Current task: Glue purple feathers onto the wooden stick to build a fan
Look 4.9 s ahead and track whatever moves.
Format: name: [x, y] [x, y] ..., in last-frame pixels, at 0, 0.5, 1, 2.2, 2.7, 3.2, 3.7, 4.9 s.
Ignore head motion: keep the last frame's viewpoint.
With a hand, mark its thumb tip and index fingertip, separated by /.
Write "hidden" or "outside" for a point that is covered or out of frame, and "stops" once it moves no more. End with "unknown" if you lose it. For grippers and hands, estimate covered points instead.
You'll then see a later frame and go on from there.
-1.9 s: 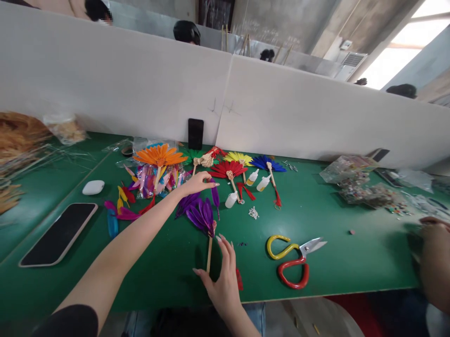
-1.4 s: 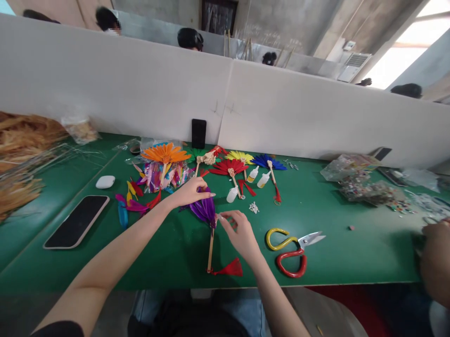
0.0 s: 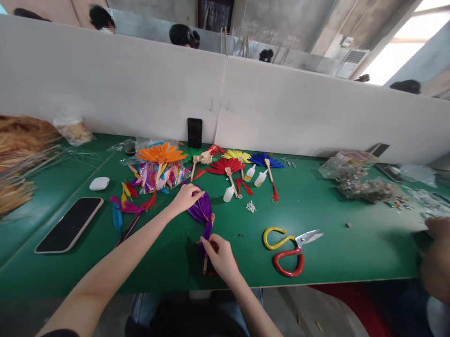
single purple feather: [207, 232] [208, 232] [206, 234] [207, 233] [208, 232] [215, 211] [211, 207] [214, 205]
left hand: [204, 193]/[202, 197] [210, 205]/[204, 203] [215, 195]/[211, 194] [220, 205]/[217, 203] [212, 214]/[221, 211] [203, 230]/[201, 233] [205, 206]/[197, 212] [207, 202]/[197, 210]
right hand: [204, 239]/[208, 250] [204, 239]/[208, 251] [204, 241]/[207, 252] [204, 238]/[205, 250] [205, 240]/[209, 252] [212, 223]/[216, 233] [212, 198]/[216, 201] [201, 242]/[216, 215]

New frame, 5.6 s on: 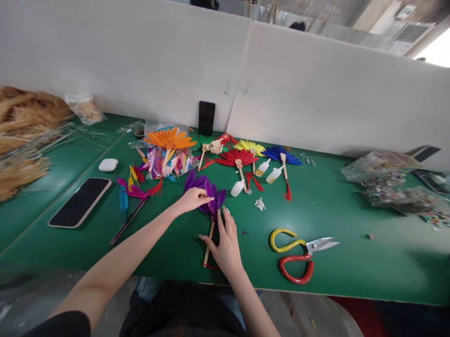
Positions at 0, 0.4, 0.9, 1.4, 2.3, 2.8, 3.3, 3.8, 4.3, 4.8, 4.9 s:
left hand: [214, 198]/[203, 204] [215, 200]/[203, 203] [207, 182]/[205, 183] [210, 182]/[206, 184] [203, 185]/[200, 187] [191, 177]/[194, 181] [185, 188]/[187, 193] [190, 219]/[193, 223] [188, 238]/[191, 242] [182, 241]/[185, 244] [182, 242]/[185, 245]

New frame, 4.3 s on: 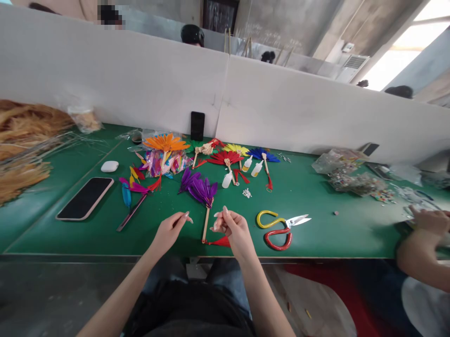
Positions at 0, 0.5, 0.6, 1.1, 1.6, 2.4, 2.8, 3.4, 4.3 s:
left hand: [188, 216]/[190, 223] [183, 220]/[186, 226] [183, 221]/[186, 227] [184, 224]/[186, 227] [217, 264]/[216, 254] [205, 269]/[200, 271] [205, 273]/[206, 284] [201, 280]/[202, 292] [208, 250]/[208, 244]
right hand: [225, 210]/[218, 218] [223, 219]/[217, 225] [232, 217]/[225, 223] [236, 220]/[234, 223] [230, 215]/[225, 216] [206, 216]/[199, 215] [205, 216]/[199, 213] [202, 216]/[197, 216] [205, 214]/[197, 217]

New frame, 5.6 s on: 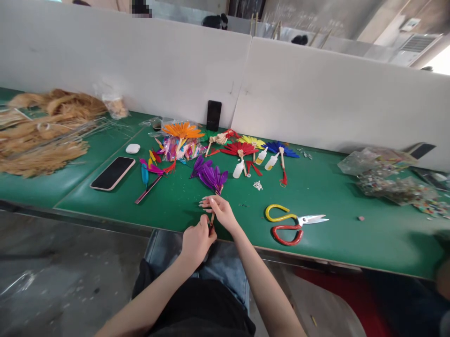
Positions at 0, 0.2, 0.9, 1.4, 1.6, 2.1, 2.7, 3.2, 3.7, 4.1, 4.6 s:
left hand: [209, 228]/[206, 225] [209, 229]/[207, 225] [208, 233]/[206, 237] [209, 238]/[208, 245] [213, 238]/[207, 234] [209, 229]/[206, 225] [209, 230]/[207, 228] [209, 230]/[207, 226] [209, 229]/[207, 224] [208, 229]/[207, 225] [214, 236]/[212, 234]

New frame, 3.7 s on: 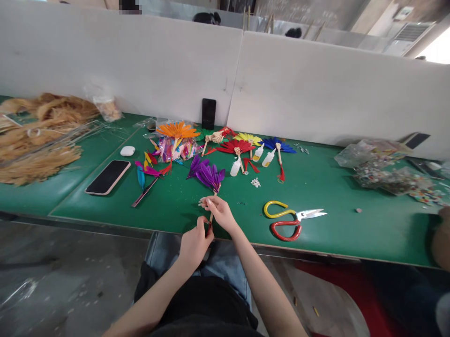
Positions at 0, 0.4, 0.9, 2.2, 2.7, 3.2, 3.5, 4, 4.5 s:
bunch of purple feathers: [195, 166] [195, 166] [195, 166] [195, 166] [195, 166] [194, 164] [188, 164] [190, 163] [181, 164]
left hand: [207, 229]/[205, 224] [207, 229]/[205, 225] [213, 235]/[211, 233] [206, 238]/[203, 247] [169, 193]/[166, 202] [190, 168]/[185, 170] [186, 171]/[182, 172] [191, 173]/[184, 171] [183, 175]/[181, 175]
right hand: [207, 202]/[203, 201] [206, 202]/[203, 201] [206, 202]/[203, 201] [206, 202]/[204, 201] [226, 196]/[224, 200] [228, 191]/[226, 196] [229, 193]/[227, 197] [224, 194]/[223, 197] [221, 192]/[220, 200]

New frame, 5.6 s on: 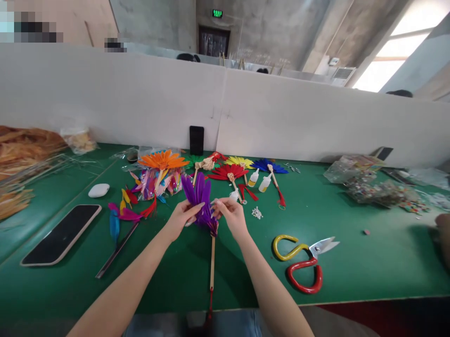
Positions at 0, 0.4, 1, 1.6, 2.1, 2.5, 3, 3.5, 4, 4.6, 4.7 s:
bunch of purple feathers: [196, 191] [191, 190] [201, 197] [188, 189] [151, 190] [183, 186] [200, 201] [199, 197] [170, 186] [182, 188] [187, 191]
single purple feather: hidden hidden [214, 198] [221, 202] [222, 209] [212, 211] [219, 200] [222, 201] [222, 212] [216, 204] [210, 206]
left hand: [203, 206]/[202, 208] [198, 204]/[198, 206] [207, 214]/[209, 214] [197, 201]/[196, 204] [172, 189]/[170, 197] [194, 199]/[192, 203] [208, 218]/[205, 224] [205, 210]/[205, 212] [186, 194]/[188, 200] [191, 198]/[190, 203] [194, 202]/[193, 203]
right hand: [217, 201]/[215, 206] [214, 205]/[211, 210] [212, 206]/[213, 215] [212, 205]/[214, 213] [209, 211]/[209, 221] [194, 228]/[198, 230] [210, 208]/[211, 214] [211, 206]/[218, 216] [207, 210]/[210, 219] [205, 213]/[210, 220] [204, 216]/[209, 224]

